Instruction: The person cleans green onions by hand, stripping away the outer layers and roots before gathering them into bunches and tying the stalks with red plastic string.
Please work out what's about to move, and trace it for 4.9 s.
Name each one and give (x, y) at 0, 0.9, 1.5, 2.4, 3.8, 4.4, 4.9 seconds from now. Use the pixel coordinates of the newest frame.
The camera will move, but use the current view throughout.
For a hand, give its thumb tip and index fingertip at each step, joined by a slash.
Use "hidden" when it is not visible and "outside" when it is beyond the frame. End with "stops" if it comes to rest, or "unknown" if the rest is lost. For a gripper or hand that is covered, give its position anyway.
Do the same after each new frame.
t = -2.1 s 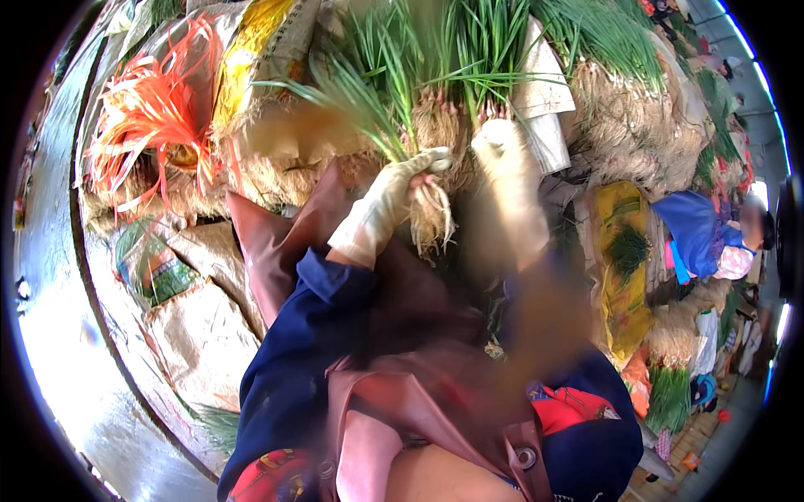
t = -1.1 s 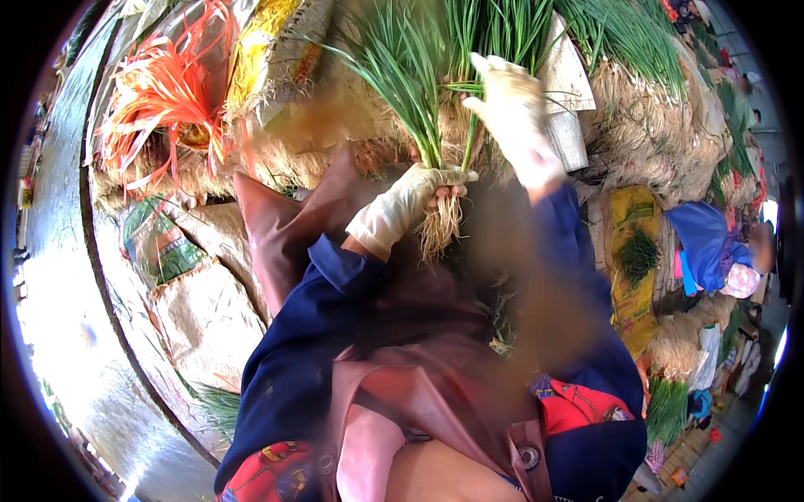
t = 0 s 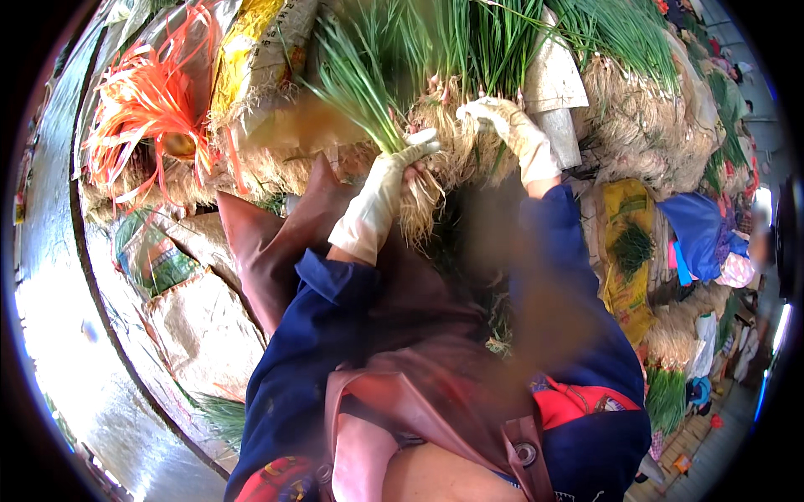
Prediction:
bunch of green onions: (391, 136) (406, 147) (396, 144) (393, 145) (392, 138) (330, 111) (365, 125)
left hand: (428, 145)/(429, 141) (440, 160)/(447, 162) (429, 154)/(439, 151) (409, 156)/(423, 149) (425, 154)/(438, 155) (338, 123)/(367, 117) (386, 130)/(394, 139)
right hand: (480, 118)/(469, 114) (434, 128)/(431, 127) (472, 149)/(471, 153) (486, 193)/(488, 197) (456, 110)/(462, 112) (403, 126)/(404, 119) (493, 205)/(498, 188)

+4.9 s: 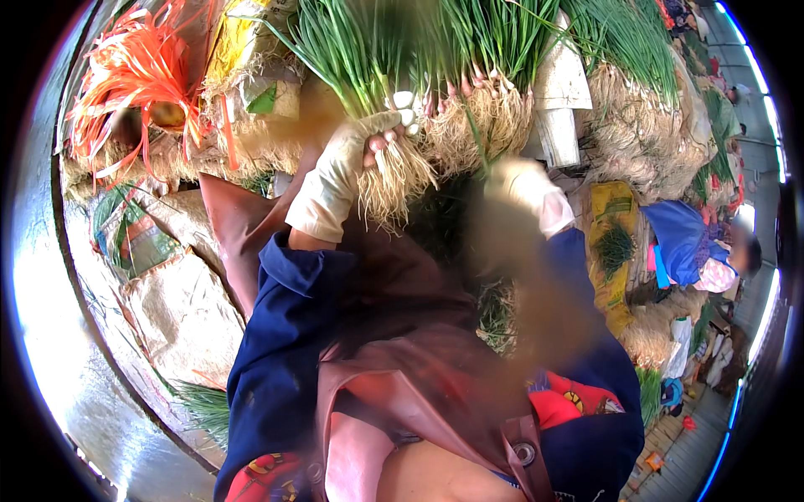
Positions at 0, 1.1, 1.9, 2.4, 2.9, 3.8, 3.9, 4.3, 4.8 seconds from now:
bunch of green onions: (371, 103) (399, 114) (388, 117) (380, 112) (389, 121) (398, 115) (403, 116) stops
left hand: (393, 110)/(400, 120) (429, 128)/(438, 132) (405, 123)/(416, 115) (393, 127)/(410, 111) (411, 137)/(427, 136) (418, 131)/(431, 114) (431, 129)/(442, 120) (423, 127)/(439, 123) (429, 140)/(437, 132)
right hand: (489, 195)/(495, 178) (455, 118)/(446, 115) (443, 163)/(451, 172) (517, 75)/(513, 81) (449, 108)/(435, 112) (495, 70)/(511, 79) (493, 92)/(503, 97) (444, 96)/(429, 108) (434, 88)/(442, 91)

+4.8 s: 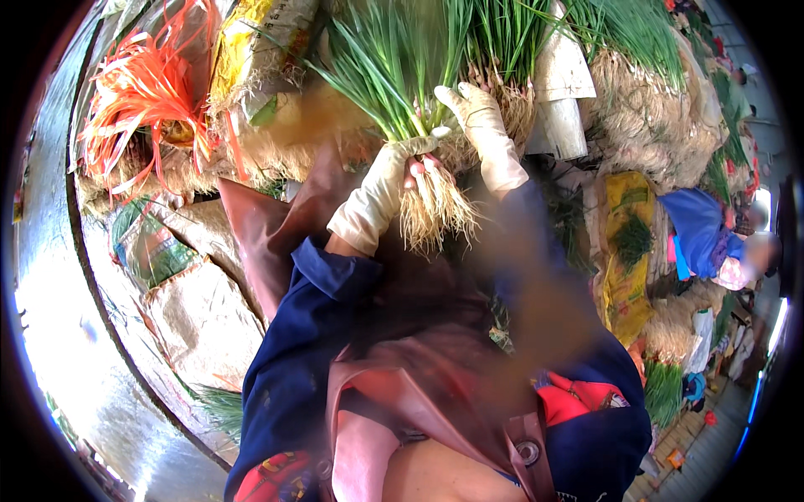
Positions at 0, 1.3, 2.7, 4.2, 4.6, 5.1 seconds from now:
bunch of green onions: (410, 123) (385, 117) (406, 119) (350, 177) (145, 328) (193, 376)
left hand: (433, 140)/(442, 132) (397, 126)/(414, 108) (415, 134)/(431, 121) (441, 210)/(442, 180) (154, 353)/(149, 328) (195, 366)/(199, 364)
right hand: (437, 88)/(446, 91) (469, 61)/(488, 62) (446, 98)/(420, 90) (462, 190)/(456, 161) (425, 189)/(422, 147) (220, 141)/(213, 124)

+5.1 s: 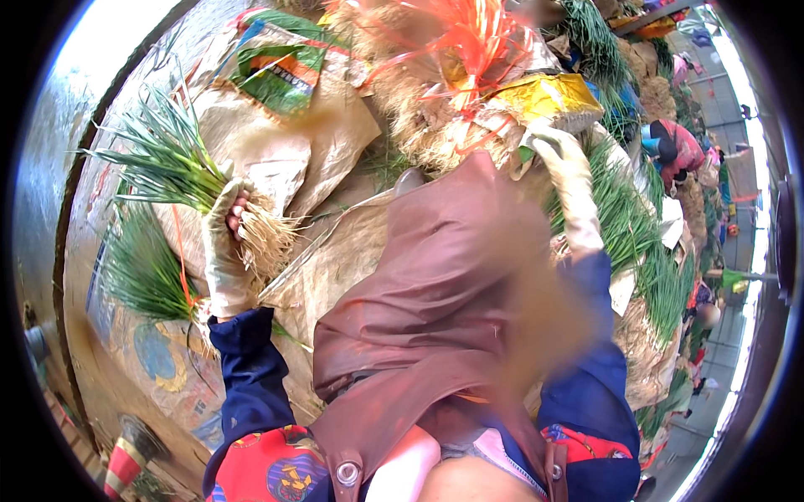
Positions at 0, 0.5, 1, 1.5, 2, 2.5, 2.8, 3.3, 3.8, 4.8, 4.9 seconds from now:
bunch of green onions: (201, 186) (359, 111) (458, 73) (461, 56) (239, 144) (106, 357) (123, 328) (233, 173) (251, 162) (251, 162) (249, 171)
red plastic string: hidden (497, 93) (542, 128) (568, 265) (630, 313) (75, 262) (163, 151) (249, 155) (231, 163) stops
left hand: (233, 185)/(239, 188) (386, 126)/(389, 118) (489, 85)/(490, 79) (496, 64)/(495, 63) (234, 178)/(241, 163) (120, 344)/(121, 331) (146, 319)/(145, 307) (259, 174)/(262, 169) (274, 195)/(264, 196) (253, 223)/(248, 204) (301, 227)/(296, 201)
right hand: (540, 144)/(538, 129) (498, 139)/(496, 131) (538, 195)/(537, 202) (638, 375)/(650, 367) (536, 163)/(525, 161) (78, 245)/(88, 256) (243, 121)/(246, 123) (298, 114)/(303, 93) (296, 137)/(281, 126) (287, 142)/(282, 145) (289, 181)/(280, 186)

